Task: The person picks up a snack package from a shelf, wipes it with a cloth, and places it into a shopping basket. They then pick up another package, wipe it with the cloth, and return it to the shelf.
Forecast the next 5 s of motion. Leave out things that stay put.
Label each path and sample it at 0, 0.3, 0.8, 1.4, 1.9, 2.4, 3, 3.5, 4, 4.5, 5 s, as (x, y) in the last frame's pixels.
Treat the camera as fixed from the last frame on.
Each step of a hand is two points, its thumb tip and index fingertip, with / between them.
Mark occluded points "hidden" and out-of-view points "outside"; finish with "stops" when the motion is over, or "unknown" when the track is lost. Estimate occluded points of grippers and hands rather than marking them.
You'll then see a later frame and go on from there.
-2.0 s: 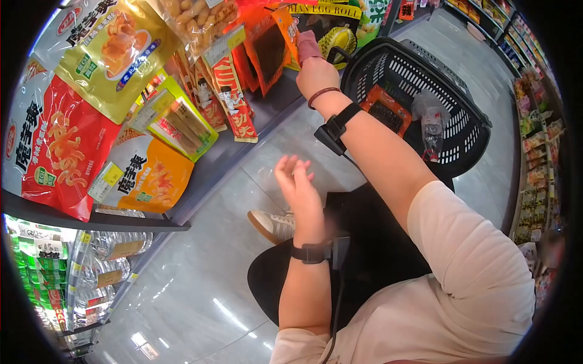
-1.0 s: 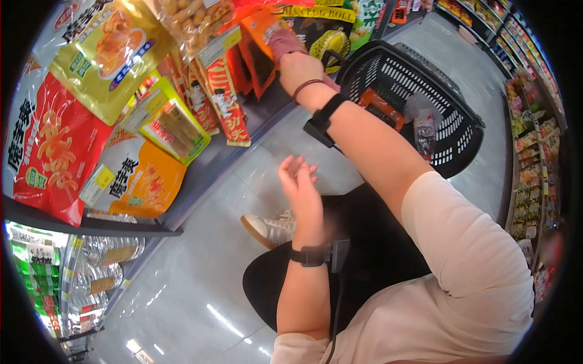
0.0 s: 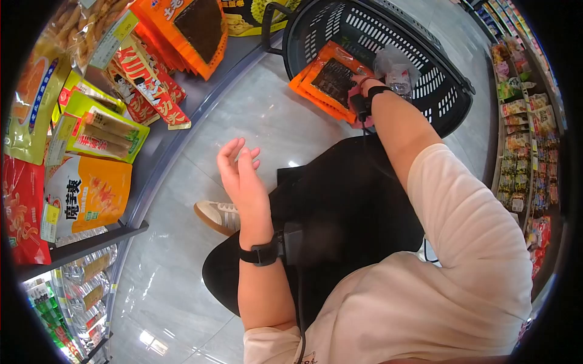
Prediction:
pink cloth: (359, 98) (358, 110) (357, 114) (355, 100) (349, 89) (305, 142) (310, 137) stops
orange snack package: (334, 78) (333, 80) (331, 78) (328, 70) (318, 64) (248, 160) stops
left hand: (243, 149)/(238, 139) (244, 150)/(241, 141) (246, 151)/(241, 142) (243, 150)/(245, 142) (233, 153)/(237, 148) (201, 163)/(211, 153) (220, 159)/(214, 148) (226, 159)/(219, 150) (229, 161)/(221, 152) (229, 157)/(222, 149) (231, 156)/(226, 151)
right hand: (349, 77)/(349, 80) (350, 85)/(348, 85) (347, 86)/(345, 87) (348, 64)/(349, 77) (335, 54)/(327, 58) (270, 137)/(260, 124) (269, 126)/(263, 117) (268, 121)/(265, 115) (272, 122)/(274, 120) stops

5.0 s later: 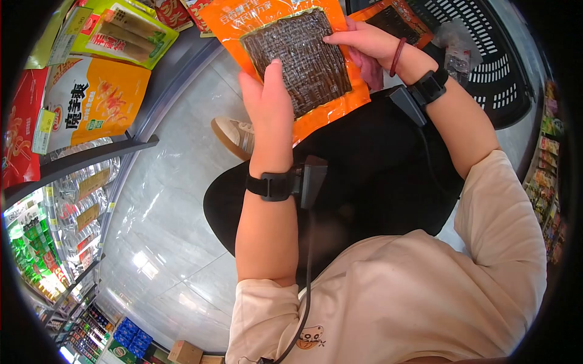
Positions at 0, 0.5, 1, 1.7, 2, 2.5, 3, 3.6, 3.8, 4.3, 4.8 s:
pink cloth: (368, 69) (367, 69) (362, 72) (359, 75) (359, 76) (359, 75) (359, 75) (358, 75) (359, 75) (344, 78) (351, 76)
orange snack package: (293, 59) (293, 59) (295, 61) (296, 62) (296, 63) (297, 62) (299, 62) (301, 60) (300, 62) (306, 59) (301, 54)
left hand: (272, 59)/(265, 57) (274, 60)/(266, 56) (282, 61)/(269, 58) (293, 64)/(272, 66) (293, 64)/(273, 66) (296, 65)/(274, 66) (300, 67)/(274, 68) unknown
right hand: (325, 41)/(323, 36) (324, 37)/(323, 38) (327, 49)/(342, 59) (326, 56)/(343, 66) (327, 55)/(343, 64) (328, 57)/(341, 61) (329, 58)/(344, 58) (328, 58)/(346, 60) (329, 60)/(345, 58) (324, 70)/(329, 67) (316, 53)/(326, 61)

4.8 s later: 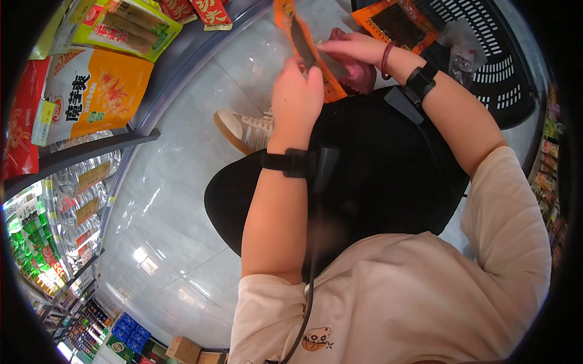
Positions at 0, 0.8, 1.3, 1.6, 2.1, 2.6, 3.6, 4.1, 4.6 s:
pink cloth: (357, 71) (344, 43) (314, 10) (327, 11) (326, 17) (326, 24) outside (397, 51) (386, 57)
orange snack package: (307, 47) outside outside outside outside outside outside outside outside
orange snack package: (396, 25) (396, 25) (396, 25) (396, 25) (396, 25) (396, 25) (396, 25) (383, 15) (392, 15)
left hand: (313, 69)/(299, 64) (272, 50)/(253, 50) (273, 43)/(255, 40) (277, 42)/(261, 38) (277, 43)/(263, 38) (280, 40)/(265, 35) (290, 40)/(278, 33) (291, 40)/(285, 33) (295, 42)/(287, 34)
right hand: (322, 47)/(332, 55) outside outside outside outside outside outside (388, 15)/(397, 12) (371, 39)/(381, 14)

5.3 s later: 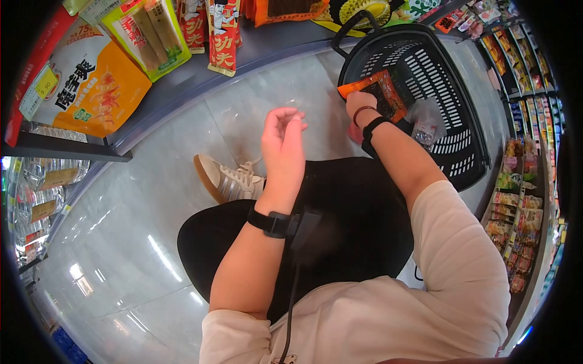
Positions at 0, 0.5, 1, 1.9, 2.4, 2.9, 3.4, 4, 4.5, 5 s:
pink cloth: (355, 133) (361, 154) (374, 130) (383, 144) (380, 142) (378, 141) (373, 141) (383, 143) stops
orange snack package: (375, 96) (328, 104) (328, 152) (356, 160) (352, 160) (351, 161) (347, 161) (359, 155) (350, 151) (349, 153)
left hand: (298, 115)/(297, 110) (257, 120)/(271, 110) (278, 118)/(277, 106) (297, 128)/(294, 122) (293, 128)/(290, 119) (294, 130)/(292, 120) (292, 130)/(291, 121) (409, 343)/(434, 349) (426, 327)/(424, 336) (462, 343)/(459, 339)
right hand: (349, 103)/(354, 103) (376, 86)/(362, 85) (386, 97)/(355, 92) (354, 125)/(353, 130) (352, 119)/(354, 128) (350, 119)/(346, 124) (345, 116)/(340, 118) (360, 128)/(333, 105) stops

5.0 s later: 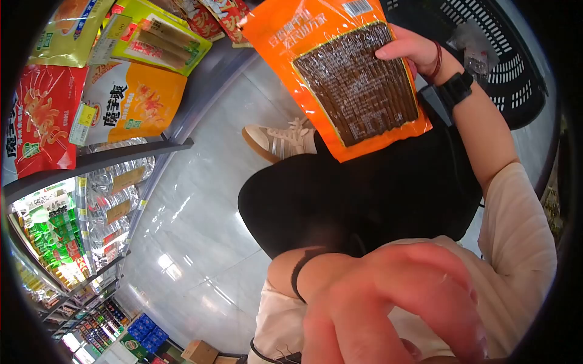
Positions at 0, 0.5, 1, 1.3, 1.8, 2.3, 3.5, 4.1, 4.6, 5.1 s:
pink cloth: (413, 69) (414, 71) (415, 70) (415, 72) (413, 78) (407, 78) stops
orange snack package: (346, 77) (347, 79) (349, 75) (349, 75) (347, 84) (343, 89) (341, 90) (341, 89) (344, 91) (344, 93)
left hand: (464, 361)/(462, 352) (401, 343)/(391, 349) (418, 344)/(417, 353) (433, 285)/(436, 303) (269, 81)/(276, 69) (275, 76)/(285, 64) (288, 79)/(287, 68) unknown
right hand: (378, 58)/(348, 41) (378, 60)/(350, 44) (380, 58)/(353, 43) (380, 59)/(353, 43) (374, 67)/(354, 57) (368, 73)/(354, 63) (365, 72)/(352, 62) (363, 72)/(352, 62) (362, 70)/(349, 61) (363, 71)/(358, 67)

